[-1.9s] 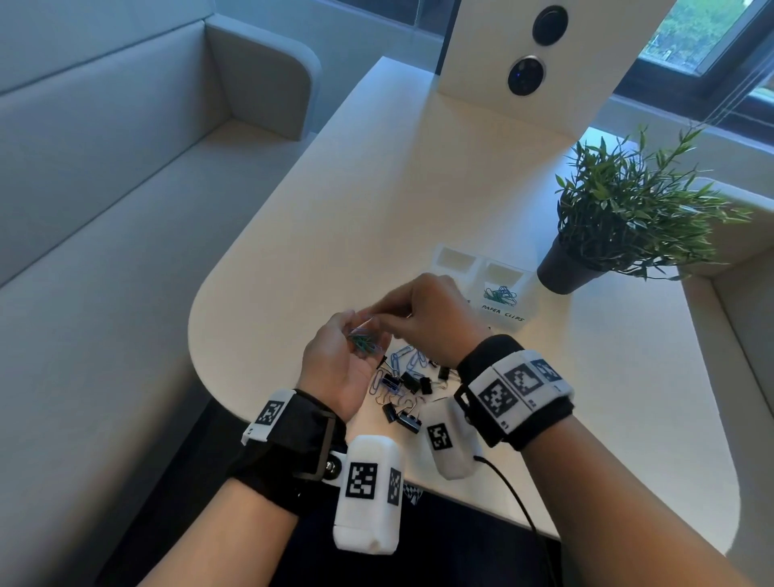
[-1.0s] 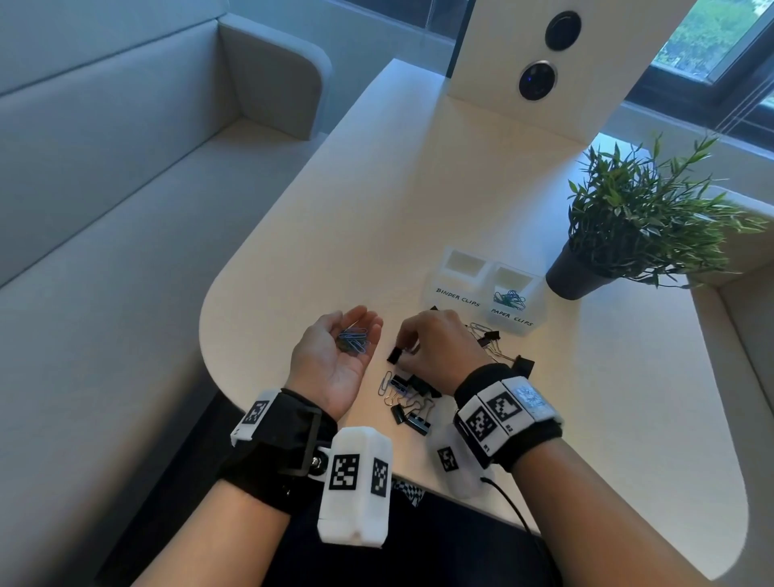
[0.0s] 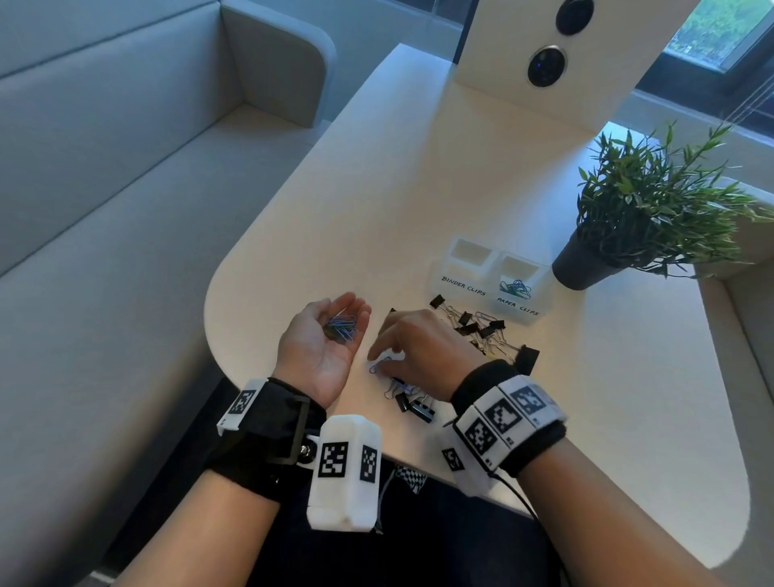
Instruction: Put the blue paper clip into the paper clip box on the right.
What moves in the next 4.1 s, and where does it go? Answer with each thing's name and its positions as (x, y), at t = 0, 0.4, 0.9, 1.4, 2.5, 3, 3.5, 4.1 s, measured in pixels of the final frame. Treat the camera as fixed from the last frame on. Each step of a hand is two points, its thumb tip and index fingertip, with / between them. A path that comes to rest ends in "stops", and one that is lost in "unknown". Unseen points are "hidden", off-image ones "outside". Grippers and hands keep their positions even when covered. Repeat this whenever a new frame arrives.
bunch of blue paper clips: (340, 328) (347, 334) (355, 330) (375, 343) (336, 334) (380, 338) (371, 341) (387, 343)
blue paper clip: (380, 362) (374, 319) hidden hidden hidden hidden hidden hidden
blue paper clip: hidden (414, 349) (415, 345) (379, 330) hidden hidden hidden hidden
blue paper clip: hidden (388, 384) (388, 384) (388, 384) (372, 377) (419, 319) hidden hidden
left hand: (330, 298)/(355, 294) (342, 304)/(361, 301) (345, 302)/(371, 298) (366, 311)/(385, 311) (327, 304)/(351, 301) (369, 312)/(398, 311) (362, 315)/(388, 314) (381, 317)/(406, 316)
right hand: (375, 366)/(368, 361) (381, 326)/(382, 329) (411, 347)/(401, 341) (378, 323)/(380, 324) (382, 366)/(375, 372) (425, 320)/(421, 313) (436, 361)/(429, 355) (435, 333)/(430, 319)

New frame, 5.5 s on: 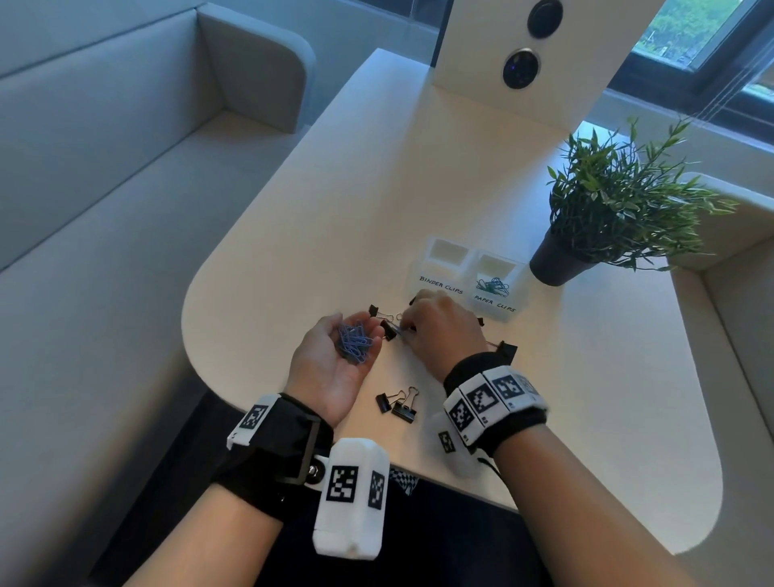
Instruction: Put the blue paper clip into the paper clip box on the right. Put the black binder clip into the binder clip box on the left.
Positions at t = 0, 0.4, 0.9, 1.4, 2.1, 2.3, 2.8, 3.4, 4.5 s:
bunch of blue paper clips: (353, 343) (349, 342) (347, 342) (415, 311) (460, 297) (471, 293) (497, 285) stops
blue paper clip: (404, 350) (404, 350) (397, 333) (511, 296) hidden hidden hidden hidden hidden
left hand: (344, 312)/(371, 314) (339, 311)/(362, 318) (338, 311)/(360, 316) (403, 277)/(418, 292) (511, 280)/(510, 285) (515, 286)/(520, 277) (432, 254)/(433, 249) (415, 291)/(422, 294) (378, 278)/(410, 288)
right hand: (402, 319)/(400, 325) (395, 338)/(404, 332) (386, 344)/(402, 342) (430, 307)/(451, 330) (501, 338)/(509, 359) (493, 344)/(487, 334) (419, 365)/(406, 347) (426, 321)/(416, 315) (483, 336)/(471, 320)

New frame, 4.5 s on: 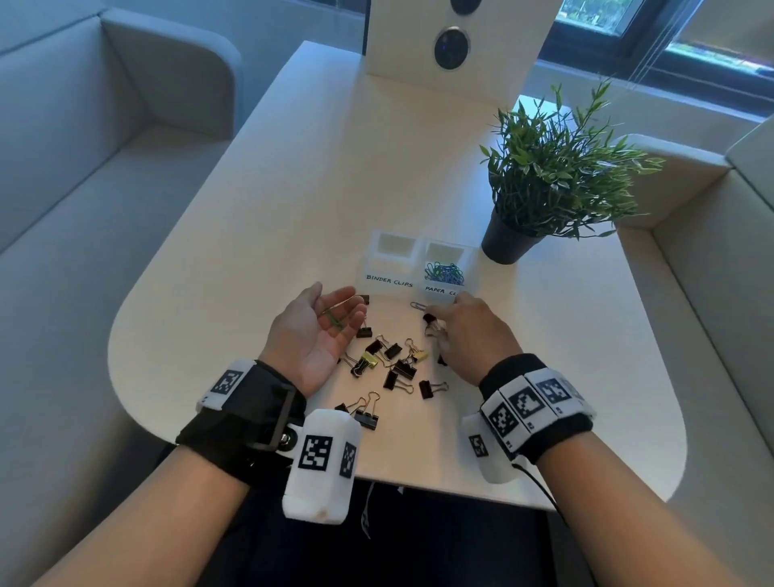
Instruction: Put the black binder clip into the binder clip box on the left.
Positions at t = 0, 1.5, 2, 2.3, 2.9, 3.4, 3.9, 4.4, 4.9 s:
small bunch of green and blue paper clips: (334, 318) (331, 321) (369, 335) (353, 337) (340, 325) (315, 303) (344, 319) (346, 318) (326, 312)
left hand: (320, 283)/(355, 289) (325, 286)/(353, 290) (363, 302)/(388, 308) (349, 307)/(376, 313) (333, 296)/(361, 301) (306, 275)/(336, 276) (341, 293)/(365, 295) (338, 290)/(365, 291) (320, 282)/(348, 285)
right hand: (440, 326)/(427, 312) (410, 346)/(418, 341) (382, 327)/(383, 320) (408, 362)/(401, 356) (415, 359)/(404, 367) (399, 356)/(387, 355) (375, 316)/(374, 312) (477, 376)/(467, 352) (482, 380)/(483, 352)

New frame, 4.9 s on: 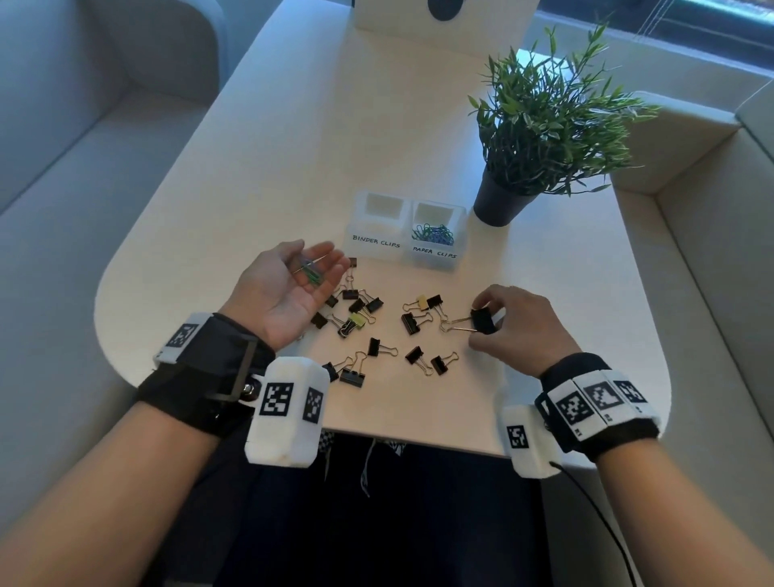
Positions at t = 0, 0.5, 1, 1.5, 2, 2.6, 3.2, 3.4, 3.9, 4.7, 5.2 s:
small bunch of green and blue paper clips: (311, 272) (339, 204) hidden hidden hidden hidden hidden hidden hidden hidden hidden
large black binder clip: (481, 321) (432, 327) (432, 327) (436, 310) (389, 225) (392, 227) (392, 227) (392, 227) (392, 227) hidden hidden
small black binder clip: (297, 281) (297, 281) (297, 281) (297, 281) (290, 290) (388, 192) hidden hidden hidden hidden hidden
small black binder clip: hidden hidden hidden (305, 276) (305, 276) (314, 269) (322, 262) (336, 249) (371, 217) hidden hidden
small black binder clip: hidden hidden hidden (330, 299) (330, 299) (330, 299) (330, 299) (330, 299) (337, 301) (348, 304) (370, 270)
small black binder clip: (374, 305) (374, 305) (374, 305) (374, 305) (374, 305) (376, 294) (367, 230) hidden hidden hidden hidden
left hand: (304, 242)/(331, 244) (350, 194)/(371, 186) (447, 229)/(451, 230) (299, 253)/(321, 231) (305, 302)/(320, 294) (387, 205)/(406, 189) (305, 274)/(315, 269) (309, 244)/(321, 237) (352, 206)/(371, 197) (358, 219)/(353, 216) (340, 249)/(355, 232)
right hand: (469, 339)/(471, 312) (421, 298)/(432, 277) (432, 300)/(442, 278) (432, 325)/(427, 298) (382, 219)/(392, 200) (372, 301)/(357, 289) (364, 235)/(353, 226) (350, 264)/(330, 258) (379, 277)/(369, 285) (367, 307)/(326, 296) (360, 279)/(360, 265)

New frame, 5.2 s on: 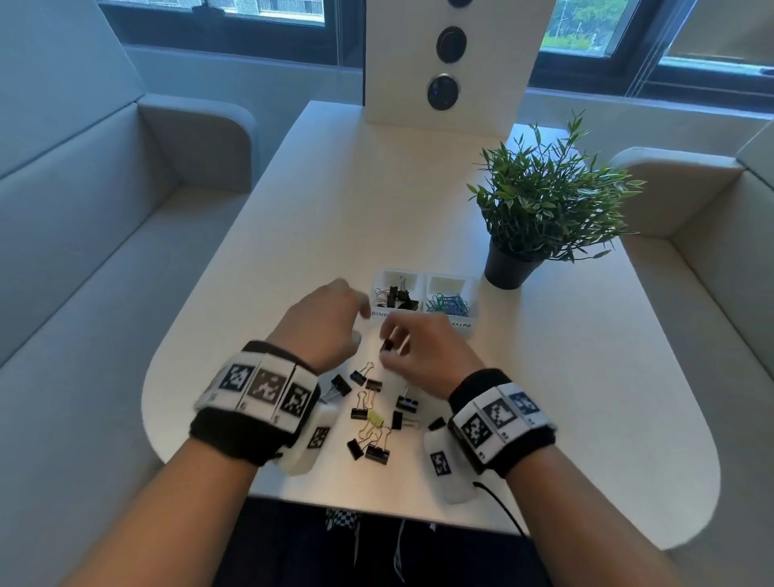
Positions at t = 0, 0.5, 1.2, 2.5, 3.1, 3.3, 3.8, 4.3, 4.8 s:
small black binder clip: (397, 420) (397, 420) (397, 420) (397, 420) (397, 420) (397, 420) (397, 420) (400, 415) (406, 289)
medium black binder clip: (406, 404) (406, 404) (406, 404) (406, 404) (407, 405) (405, 396) (415, 296) hidden hidden
yellow binder clip: (431, 370) (431, 370) (431, 370) (430, 301) hidden hidden hidden hidden hidden
small black binder clip: (359, 414) (359, 414) (359, 414) (359, 414) (359, 414) (359, 414) (359, 414) (368, 415) (373, 401)
small black binder clip: (374, 385) (374, 385) (374, 385) hidden (354, 387) (365, 366) (391, 294) hidden hidden
small black binder clip: (341, 385) (364, 379) (383, 295) hidden hidden hidden hidden hidden hidden
left hand: (359, 328)/(373, 311) (354, 368)/(378, 371) (376, 288)/(397, 275) (396, 283)/(410, 279) (341, 379)/(353, 374) (359, 363)/(368, 358) (389, 298)/(405, 283) (355, 412)/(373, 401) (360, 399)/(372, 398)
right hand: (379, 355)/(378, 342) (440, 351)/(417, 335) (425, 315)/(423, 306) (425, 301)/(421, 291) (410, 408)/(399, 402) (409, 399)/(400, 390) (414, 299)/(412, 286) (397, 423)/(387, 403) (396, 287)/(390, 277)

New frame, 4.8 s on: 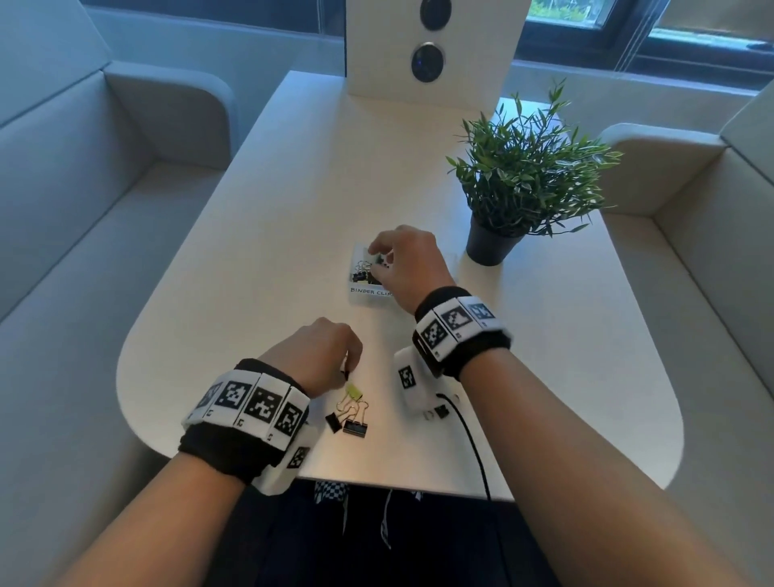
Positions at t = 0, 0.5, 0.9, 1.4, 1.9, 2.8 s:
small black binder clip: (334, 422) (334, 422) (334, 422) (334, 422) (334, 422) (370, 261)
lime green binder clip: (353, 392) (353, 392) (364, 343) (379, 280) hidden hidden
small black binder clip: (414, 400) (414, 400) (394, 295) hidden hidden hidden
small black binder clip: (441, 411) (441, 411) (441, 411) (441, 411) (413, 365) hidden
small black binder clip: (346, 373) (379, 271) hidden hidden hidden hidden
left hand: (340, 374)/(351, 373) (370, 272)/(393, 262) (366, 394)/(368, 382) (377, 277)/(386, 282) (370, 341)/(380, 328) (370, 258)/(383, 255)
right hand: (375, 263)/(369, 252) (417, 407)/(403, 381) (384, 301)/(383, 293) (412, 373)/(407, 348) (414, 371)/(409, 371) (366, 444)/(355, 425)

